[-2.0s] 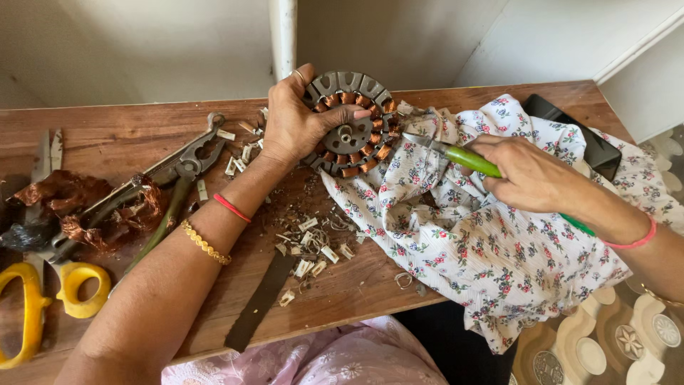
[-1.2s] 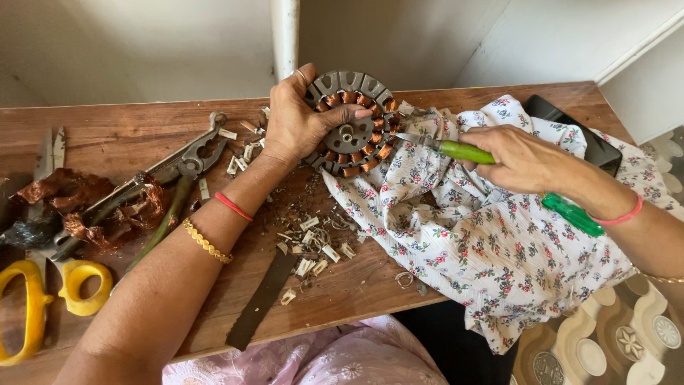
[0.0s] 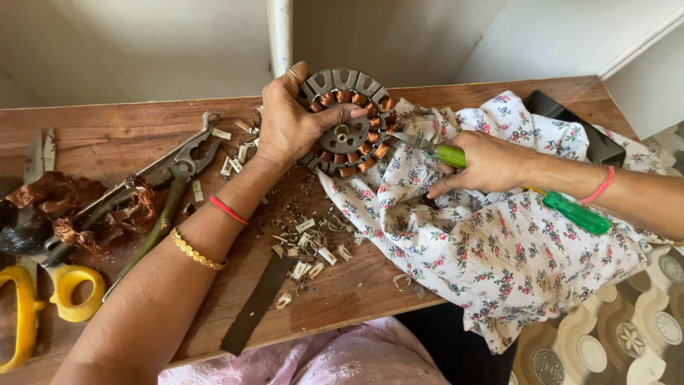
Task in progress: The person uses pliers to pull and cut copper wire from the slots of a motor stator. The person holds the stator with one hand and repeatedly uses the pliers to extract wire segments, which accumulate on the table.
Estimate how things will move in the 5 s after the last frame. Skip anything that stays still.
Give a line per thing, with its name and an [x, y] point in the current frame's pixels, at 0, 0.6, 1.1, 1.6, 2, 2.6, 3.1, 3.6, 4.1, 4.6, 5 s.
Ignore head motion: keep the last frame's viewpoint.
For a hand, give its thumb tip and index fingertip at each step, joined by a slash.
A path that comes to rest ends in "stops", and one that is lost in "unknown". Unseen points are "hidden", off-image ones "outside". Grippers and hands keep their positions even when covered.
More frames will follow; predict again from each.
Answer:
green-handled cutting pliers: [445, 154] [444, 173] [451, 166] [447, 161] [448, 152] [443, 154] [444, 155] [442, 158] [443, 160] [441, 166] [454, 164]
right hand: [432, 198]/[466, 177] [444, 204]/[438, 201] [474, 191]/[469, 173] [471, 189]/[456, 184] [477, 172]/[458, 172] [462, 185]/[463, 178] [438, 190]/[462, 165] [425, 202]/[459, 184] [432, 197]/[449, 180] [447, 184]/[446, 150] [476, 192]/[480, 182]

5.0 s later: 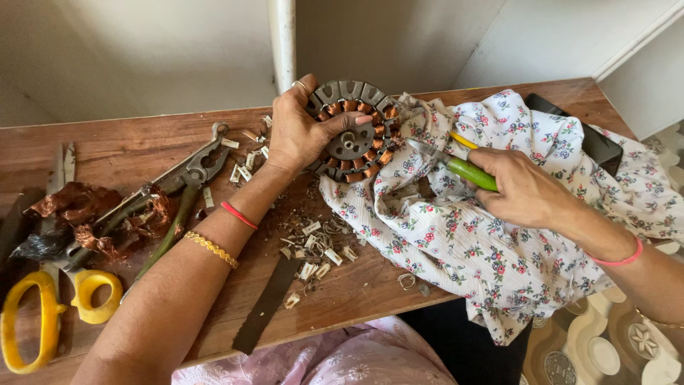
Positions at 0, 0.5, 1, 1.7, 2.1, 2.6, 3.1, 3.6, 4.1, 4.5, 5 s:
green-handled cutting pliers: [456, 166] [450, 165] [438, 161] [447, 152] [443, 162] [443, 156] [446, 151] [446, 161] [448, 158] [452, 159] [462, 163]
right hand: [479, 192]/[482, 183] [479, 193]/[467, 180] [462, 189]/[475, 185] [469, 175]/[456, 177] [454, 181]/[452, 179] [429, 175]/[453, 173] [444, 177]/[450, 183] [442, 184]/[453, 172] [442, 181]/[466, 175] [479, 190]/[474, 170] [491, 198]/[477, 190]

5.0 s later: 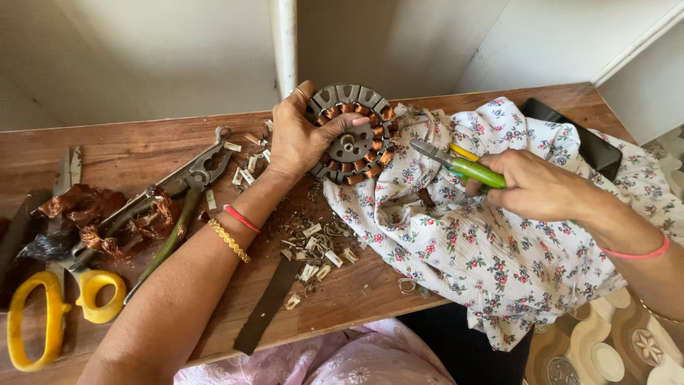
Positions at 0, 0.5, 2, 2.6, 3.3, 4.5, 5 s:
green-handled cutting pliers: [462, 167] [447, 162] [452, 155] [450, 154] [442, 150] [440, 162] [447, 179]
right hand: [490, 202]/[477, 194] [472, 194]/[459, 186] [481, 180]/[458, 165] [476, 175]/[457, 169] [464, 179]/[455, 168] [425, 206]/[457, 185] [429, 182]/[438, 168]

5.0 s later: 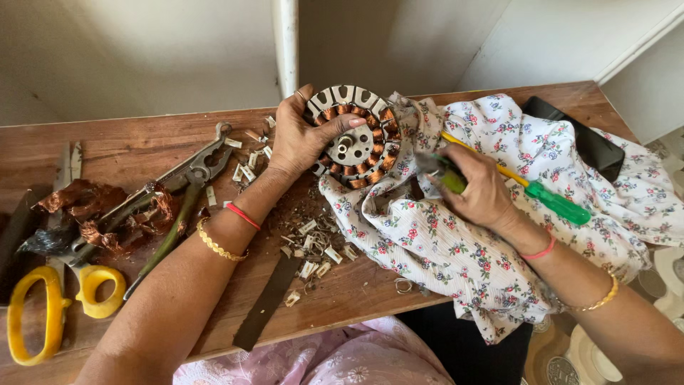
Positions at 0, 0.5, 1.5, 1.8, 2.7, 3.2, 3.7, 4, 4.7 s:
round motor stator with copper coils: [346, 136] [339, 124] [340, 124] [341, 124] stops
green-handled cutting pliers: [446, 174] [436, 170] [438, 169] [441, 165] [441, 166] [437, 169] [441, 163] stops
left hand: [360, 120]/[336, 92] [342, 103]/[331, 94] [346, 106]/[333, 92] [347, 104]/[333, 93] [351, 107]/[333, 96] [355, 107]/[332, 100] [357, 108]/[331, 101] [354, 108]/[331, 98] [354, 108]/[327, 103]
right hand: [427, 177]/[437, 163] [434, 173]/[456, 154] [442, 192]/[459, 186] [460, 193]/[467, 170] [464, 186]/[471, 170] [460, 207]/[467, 178] [451, 200]/[468, 180] [447, 198]/[456, 174] [449, 192]/[451, 166]

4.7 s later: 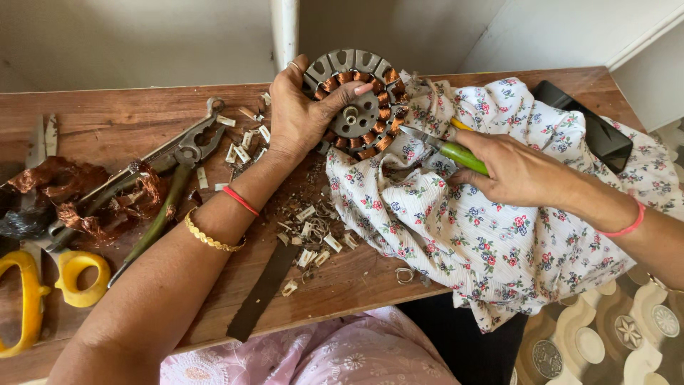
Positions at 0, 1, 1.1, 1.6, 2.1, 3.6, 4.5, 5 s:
green-handled cutting pliers: [450, 151] [450, 150] [452, 150] [453, 145] [452, 150] [444, 177] [448, 152] [451, 150]
right hand: [456, 182]/[460, 155] [444, 179]/[465, 166] [445, 178]/[464, 165] [448, 185]/[460, 164] [448, 171]/[460, 160] [471, 202]/[471, 167] [475, 185]/[463, 176] [482, 175]/[478, 164]

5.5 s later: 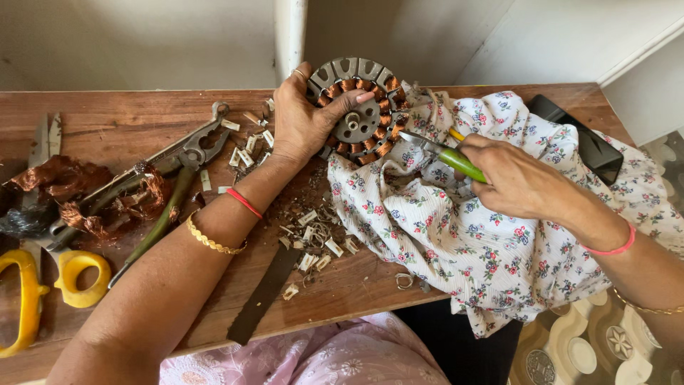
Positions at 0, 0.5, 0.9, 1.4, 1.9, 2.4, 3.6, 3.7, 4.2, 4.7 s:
green-handled cutting pliers: [450, 157] [448, 153] [449, 151] [449, 151] [452, 151] [456, 172] [448, 166] [448, 166] [444, 163] [447, 156]
left hand: [366, 95]/[331, 89] [364, 93]/[329, 90] [365, 93]/[333, 85] [364, 92]/[329, 91] [363, 93]/[341, 77] [359, 93]/[340, 79] [361, 93]/[334, 83] [361, 93]/[336, 81] [363, 96]/[336, 78] [367, 94]/[333, 85]
right hand: [478, 182]/[472, 172] [465, 175]/[472, 160] [438, 181]/[456, 163] [436, 178]/[456, 163] [450, 185]/[440, 175] [457, 180]/[472, 152] [471, 196]/[466, 184] [470, 195]/[475, 184] [466, 194]/[477, 181] [458, 183]/[469, 168]

